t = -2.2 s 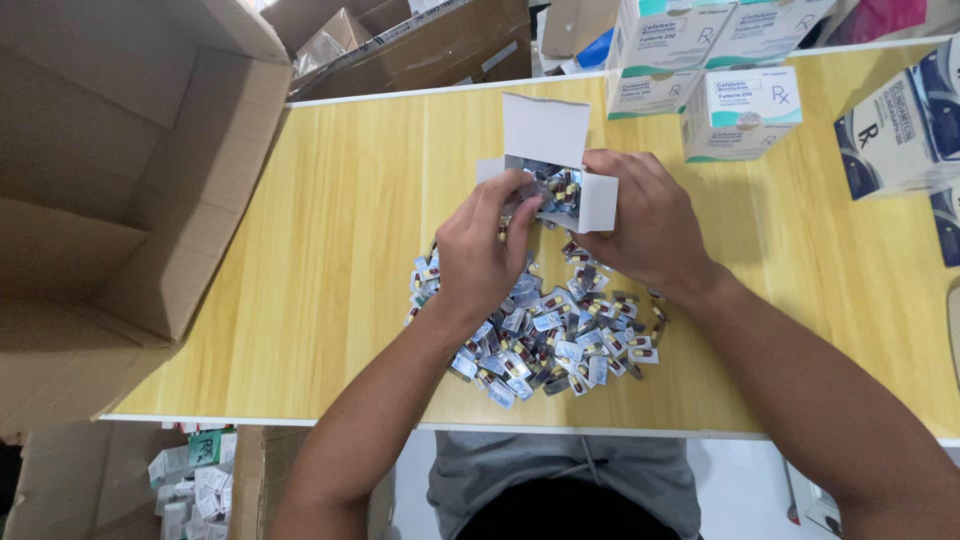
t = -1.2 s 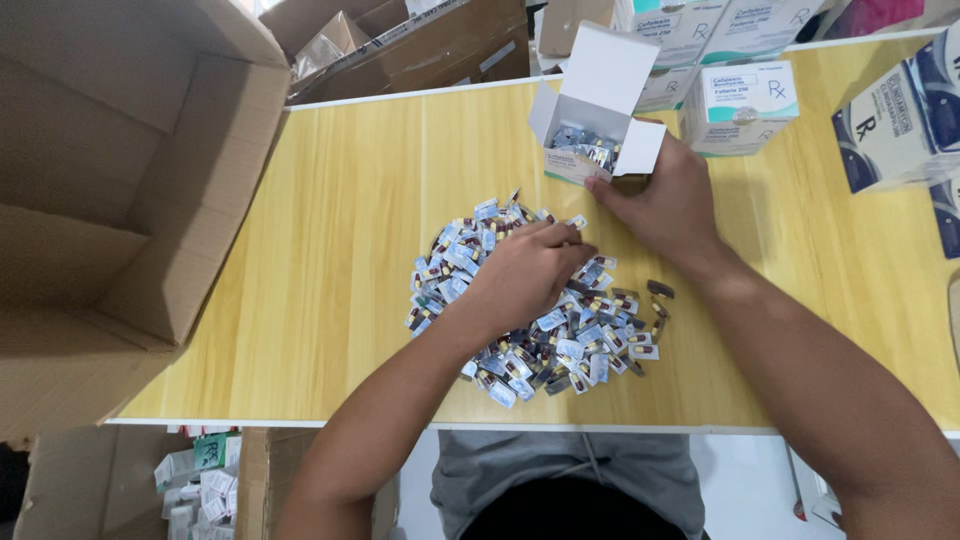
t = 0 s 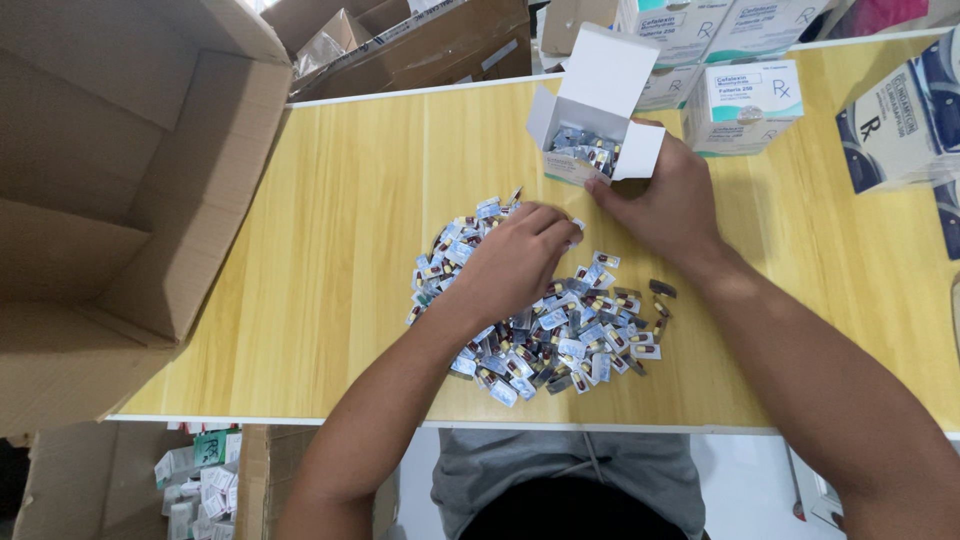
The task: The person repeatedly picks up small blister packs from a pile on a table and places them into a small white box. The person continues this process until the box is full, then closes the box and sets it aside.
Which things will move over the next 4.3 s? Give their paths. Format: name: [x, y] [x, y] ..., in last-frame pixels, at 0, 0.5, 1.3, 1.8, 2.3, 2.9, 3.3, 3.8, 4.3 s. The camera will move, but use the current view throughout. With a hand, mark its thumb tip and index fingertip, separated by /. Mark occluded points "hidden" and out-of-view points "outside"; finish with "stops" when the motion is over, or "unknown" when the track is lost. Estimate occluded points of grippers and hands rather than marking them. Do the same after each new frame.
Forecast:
small white open medicine box: [590, 138] [545, 178] [544, 186] [547, 179] [588, 140] stops
left hand: [558, 249]/[576, 234] [533, 195]/[539, 176] [543, 199]/[538, 191] [568, 219]/[564, 187] [560, 252]/[583, 220] [543, 258]/[579, 227] [555, 247]/[566, 231] [549, 244]/[562, 216] [548, 222]/[558, 208]
right hand: [588, 181]/[612, 133] [573, 226]/[584, 154] [578, 224]/[582, 154] [574, 226]/[587, 156] [594, 190]/[618, 132] [589, 193]/[610, 140] [589, 194]/[613, 137] [588, 195]/[614, 139] [586, 193]/[607, 142]

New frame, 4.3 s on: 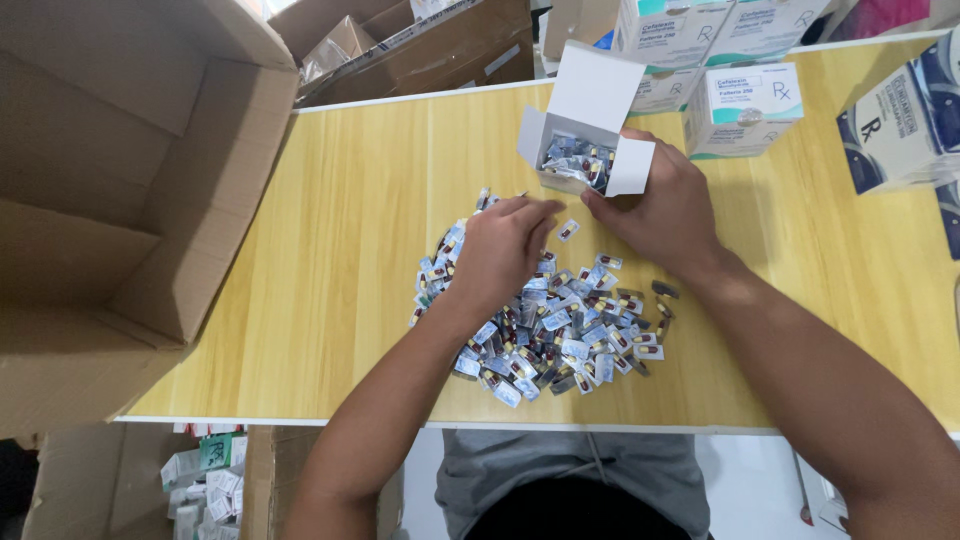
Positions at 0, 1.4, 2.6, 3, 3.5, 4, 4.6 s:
small white open medicine box: [583, 147] [575, 150] [558, 169] [592, 135] [601, 143] [603, 147] [577, 155]
left hand: [549, 224]/[558, 210] [554, 241]/[567, 234] [547, 203]/[547, 187] [572, 235]/[579, 197] [539, 252]/[567, 235] [597, 289]/[599, 237] [573, 277]/[571, 252]
right hand: [586, 195]/[605, 145] [584, 204]/[605, 143] [577, 213]/[594, 152] [590, 186]/[606, 144] [585, 192]/[616, 142] [593, 191]/[635, 130] [582, 198]/[608, 153]

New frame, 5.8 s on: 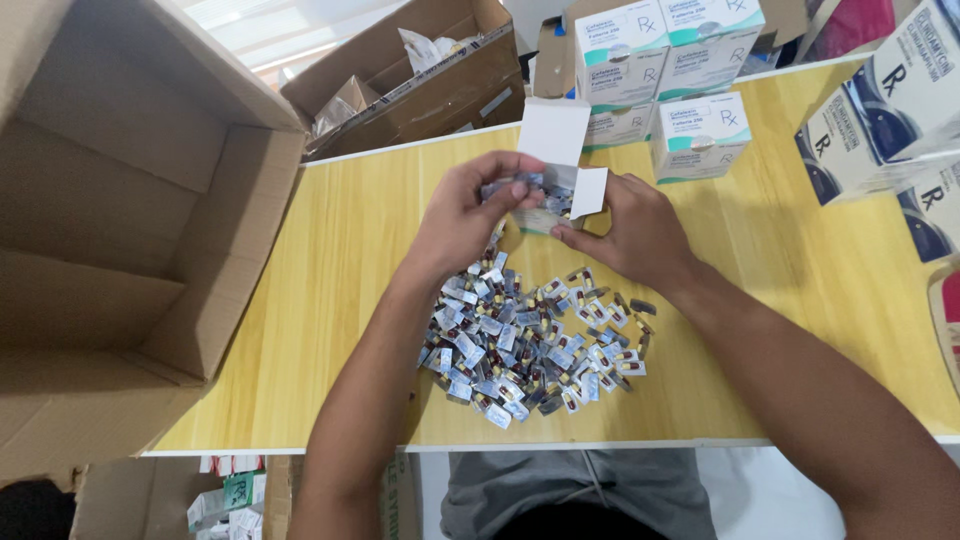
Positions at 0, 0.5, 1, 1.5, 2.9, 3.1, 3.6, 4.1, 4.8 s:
handful of capsule blister packs: [513, 187] [512, 161] [516, 170] [513, 167] hidden hidden hidden hidden hidden
handful of capsule blister packs: hidden hidden hidden hidden hidden hidden [544, 230] [523, 156] [524, 154]
left hand: [521, 187]/[537, 170] [533, 155]/[530, 149] [546, 168]/[538, 167] [551, 169]/[535, 163] [558, 336]/[562, 263] [544, 324]/[562, 286] [558, 241]/[567, 231] [544, 165]/[543, 151] [542, 162]/[541, 146]

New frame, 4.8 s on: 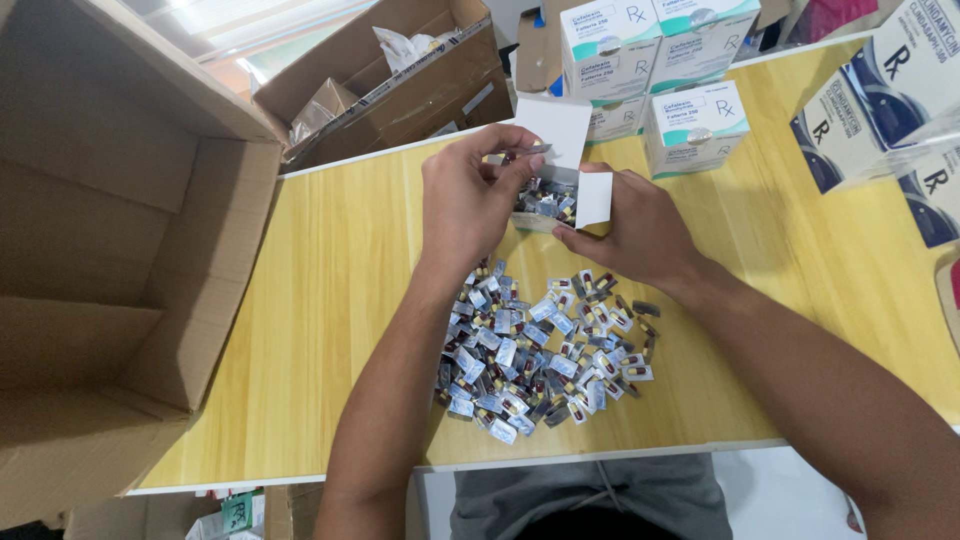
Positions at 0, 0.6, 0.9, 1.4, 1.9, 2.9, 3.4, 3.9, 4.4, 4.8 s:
small white open medicine box: [549, 186] [548, 186] [551, 187] [550, 188] [551, 188] [544, 195] [541, 202] [546, 197] [546, 196] [539, 206]
handful of capsule blister packs: [516, 154] [507, 153] [514, 158] [515, 175] hidden hidden hidden hidden hidden hidden
left hand: [536, 163]/[534, 145] [534, 152]/[526, 142] [543, 154]/[535, 142] [564, 173]/[537, 154] [574, 179]/[561, 146] [627, 346]/[642, 326] [602, 331]/[620, 304] [618, 336]/[621, 324] [638, 357]/[647, 343] [638, 357]/[639, 356]

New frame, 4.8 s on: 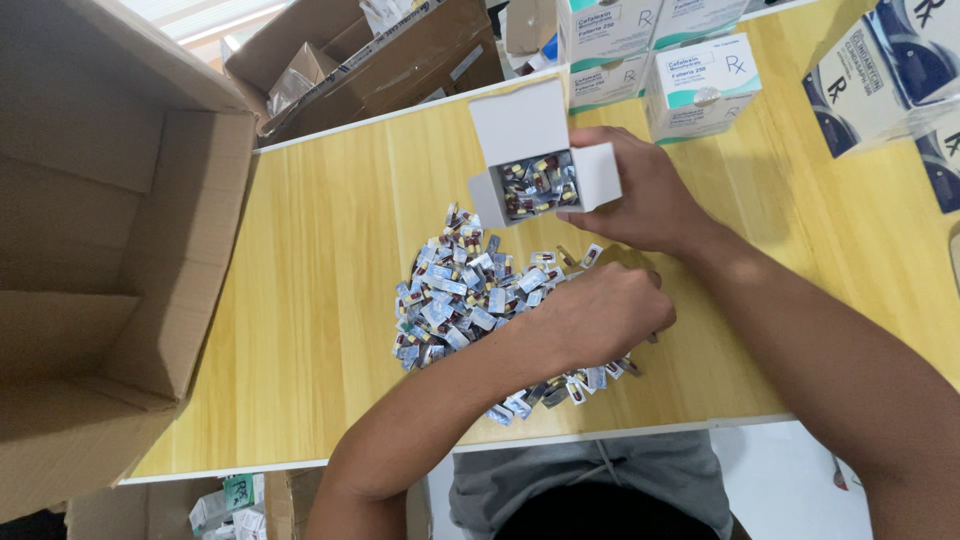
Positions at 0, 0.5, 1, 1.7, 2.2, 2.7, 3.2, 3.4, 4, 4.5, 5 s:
handful of capsule blister packs: hidden hidden [540, 125] [527, 118] [524, 122] [515, 128] hidden hidden hidden hidden hidden
handful of capsule blister packs: hidden hidden hidden hidden hidden hidden hidden hidden hidden [552, 291] [521, 147]
left hand: [639, 328]/[640, 326] [638, 322]/[646, 320] [538, 132]/[546, 103] [539, 130]/[543, 93] [537, 137]/[519, 113] [529, 118]/[522, 105] [546, 121]/[550, 97] [551, 123]/[558, 85] [606, 391]/[620, 303] [560, 294]/[571, 283] [543, 150]/[540, 127]

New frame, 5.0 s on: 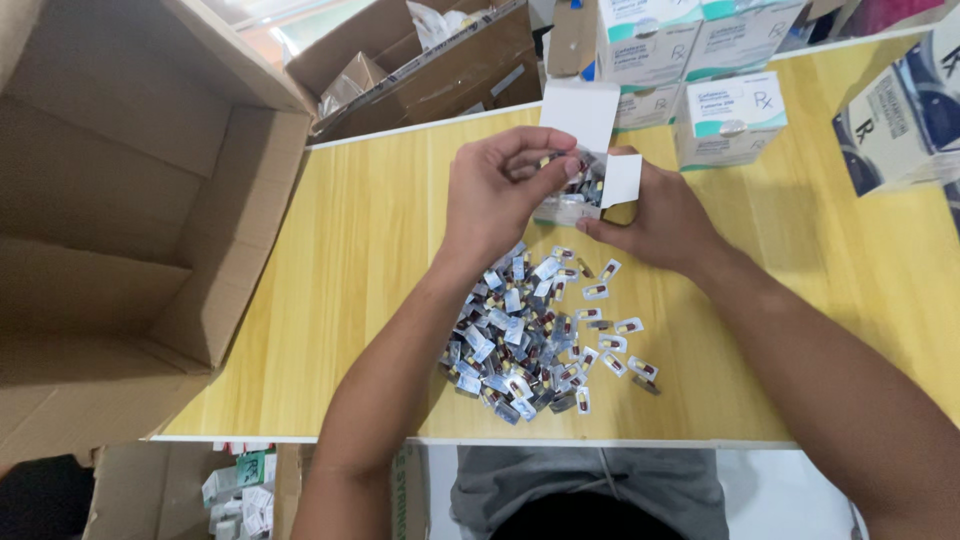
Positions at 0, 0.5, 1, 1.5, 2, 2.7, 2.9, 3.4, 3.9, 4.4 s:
handful of capsule blister packs: [552, 162] [544, 144] [545, 142] [551, 139] hidden hidden hidden hidden hidden hidden
handful of capsule blister packs: hidden hidden hidden hidden hidden hidden hidden [570, 257] [569, 280] [552, 212]
left hand: [572, 166]/[571, 145] [566, 147]/[564, 133] [570, 142]/[566, 122] [575, 140]/[564, 123] [587, 152]/[580, 142] [586, 297]/[593, 283] [589, 287]/[591, 276] [593, 278]/[593, 236] [571, 289]/[578, 271] [547, 219]/[553, 203]

